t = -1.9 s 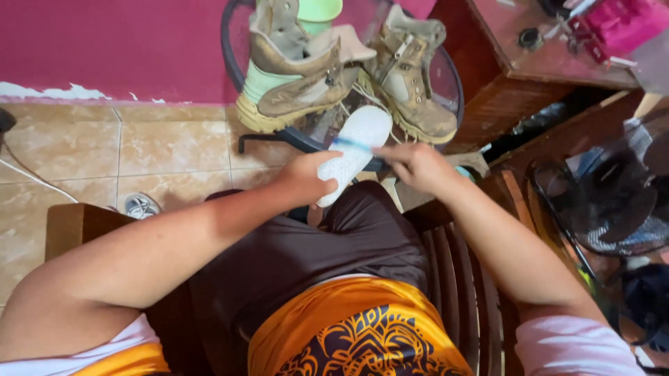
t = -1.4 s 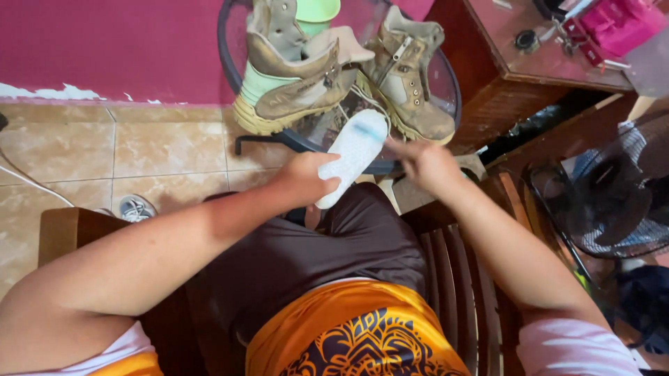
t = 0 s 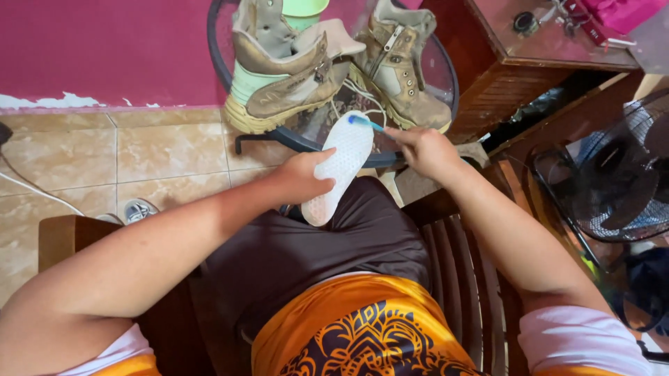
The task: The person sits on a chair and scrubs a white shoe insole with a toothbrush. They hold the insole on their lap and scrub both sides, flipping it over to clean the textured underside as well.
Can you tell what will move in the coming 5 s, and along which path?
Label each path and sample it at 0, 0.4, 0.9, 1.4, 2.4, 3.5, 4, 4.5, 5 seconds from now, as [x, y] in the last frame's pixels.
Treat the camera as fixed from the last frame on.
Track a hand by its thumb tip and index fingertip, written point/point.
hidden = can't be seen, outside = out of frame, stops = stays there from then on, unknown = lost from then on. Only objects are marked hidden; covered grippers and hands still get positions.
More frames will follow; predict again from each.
blue toothbrush: [383, 129] [380, 131] [388, 141] [368, 163] [382, 162] [366, 147] [375, 146] [381, 158] [372, 149]
right hand: [403, 146]/[386, 135] [396, 149]/[375, 135] [412, 159]/[393, 146] [395, 178]/[375, 169] [406, 181]/[386, 167] [387, 164]/[368, 152] [397, 164]/[375, 148] [405, 174]/[383, 159] [399, 167]/[373, 151]

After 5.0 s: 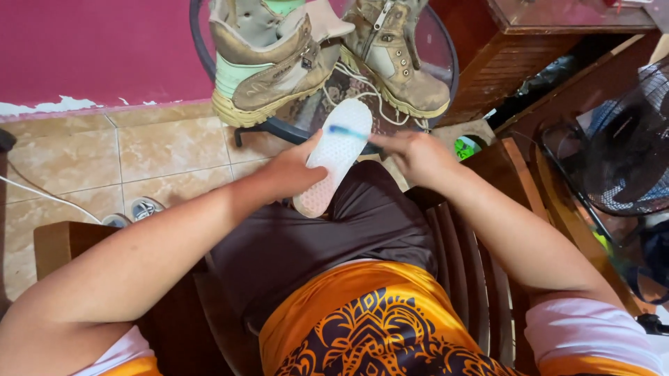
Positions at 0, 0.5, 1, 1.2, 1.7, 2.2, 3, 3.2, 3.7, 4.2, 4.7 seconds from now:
white shoe insole: [334, 156] [334, 158] [337, 151] [343, 123] [340, 121] [336, 113] stops
blue toothbrush: [365, 137] [409, 132] [410, 144] [408, 143] [400, 154] [395, 160] [390, 163] [390, 161] [369, 167] [368, 146] [348, 147]
left hand: [331, 173]/[324, 131] [328, 172]/[323, 134] [330, 166]/[333, 139] [330, 157]/[335, 143] [309, 168]/[322, 124] [312, 157]/[311, 137] [323, 181]/[321, 142] [325, 180]/[322, 142] [328, 177]/[324, 140] [323, 175]/[322, 139] [324, 175]/[313, 130]
right hand: [394, 153]/[367, 139] [428, 153]/[414, 134] [429, 166]/[418, 144] [427, 165]/[417, 144] [416, 171]/[405, 153] [411, 172]/[399, 156] [407, 176]/[396, 160] [408, 175]/[396, 160] [389, 183]/[375, 167] [397, 167]/[376, 151] [383, 156]/[359, 150]

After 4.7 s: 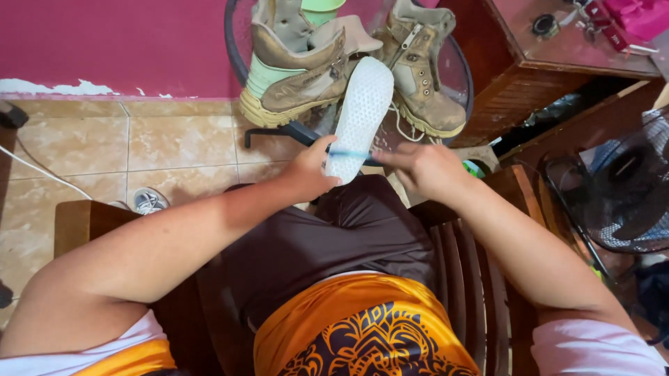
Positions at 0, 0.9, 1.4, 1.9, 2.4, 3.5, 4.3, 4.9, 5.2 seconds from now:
white shoe insole: [359, 120] [362, 120] [359, 120] [357, 124] [356, 128] [357, 165] stops
blue toothbrush: [366, 156] [383, 177] [373, 186] [390, 155] [363, 153] [380, 154] [407, 134] [397, 149] [397, 168]
left hand: [339, 180]/[332, 135] [341, 174]/[332, 134] [338, 170]/[331, 136] [332, 179]/[330, 136] [336, 185]/[331, 140] [343, 182]/[347, 152] stops
right hand: [399, 168]/[376, 159] [404, 192]/[387, 175] [397, 204]/[384, 190] [414, 182]/[399, 162] [395, 165]/[371, 154] [406, 169]/[385, 157] [428, 156]/[411, 141] [420, 171]/[401, 153] [425, 189]/[406, 173]

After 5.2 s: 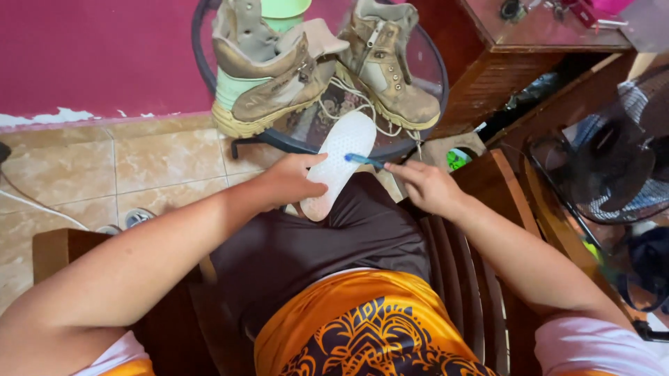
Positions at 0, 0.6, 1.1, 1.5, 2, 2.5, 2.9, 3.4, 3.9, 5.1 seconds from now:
white shoe insole: [339, 164] [338, 165] [337, 167] [341, 164] [340, 168] [339, 171] [340, 170] [339, 170] [339, 171] [331, 138]
blue toothbrush: [378, 164] [384, 150] [385, 142] [364, 170] [371, 144] [368, 150] [372, 144] [386, 135] [399, 140] [380, 112]
left hand: [324, 187]/[326, 156] [325, 186]/[330, 157] [324, 188]/[327, 157] [331, 197]/[324, 153] [328, 201]/[324, 155] [327, 205]/[329, 158] [330, 205]/[330, 159] [329, 203]/[327, 159] [324, 190]/[321, 159] [318, 165]/[354, 178]
right hand: [408, 183]/[388, 168] [410, 172]/[391, 157] [409, 165]/[393, 150] [389, 186]/[372, 176] [397, 164]/[375, 148] [393, 169]/[371, 153] [397, 163]/[375, 147] [409, 156]/[388, 140] [422, 166]/[406, 148] [349, 145]/[351, 127]

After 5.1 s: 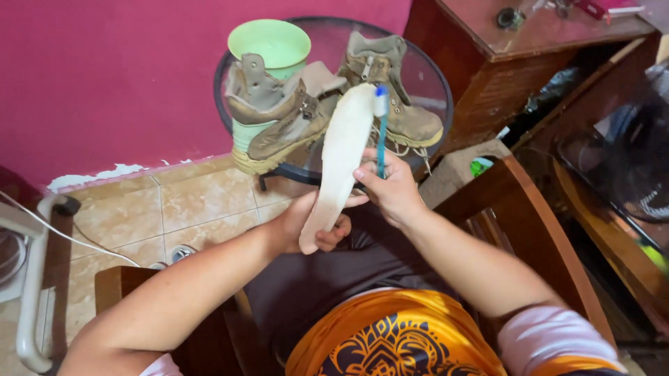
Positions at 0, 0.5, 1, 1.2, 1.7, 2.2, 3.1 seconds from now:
white shoe insole: [339, 165] [349, 165] [352, 169] [350, 156] [349, 142] [350, 126] [361, 161]
blue toothbrush: [382, 136] [390, 145] [378, 178] [358, 202] [343, 210] [359, 184] [373, 179]
left hand: [329, 191]/[366, 199] [341, 192]/[344, 179] [333, 187]/[335, 175] [318, 170]/[339, 174] [320, 158]/[340, 170] [316, 151]/[342, 152] [327, 170]/[350, 156]
right hand: [356, 170]/[357, 153] [368, 168]/[374, 153] [387, 195]/[382, 180] [374, 212]/[366, 197] [364, 216]/[354, 205] [376, 199]/[369, 186] [393, 185]/[377, 173]

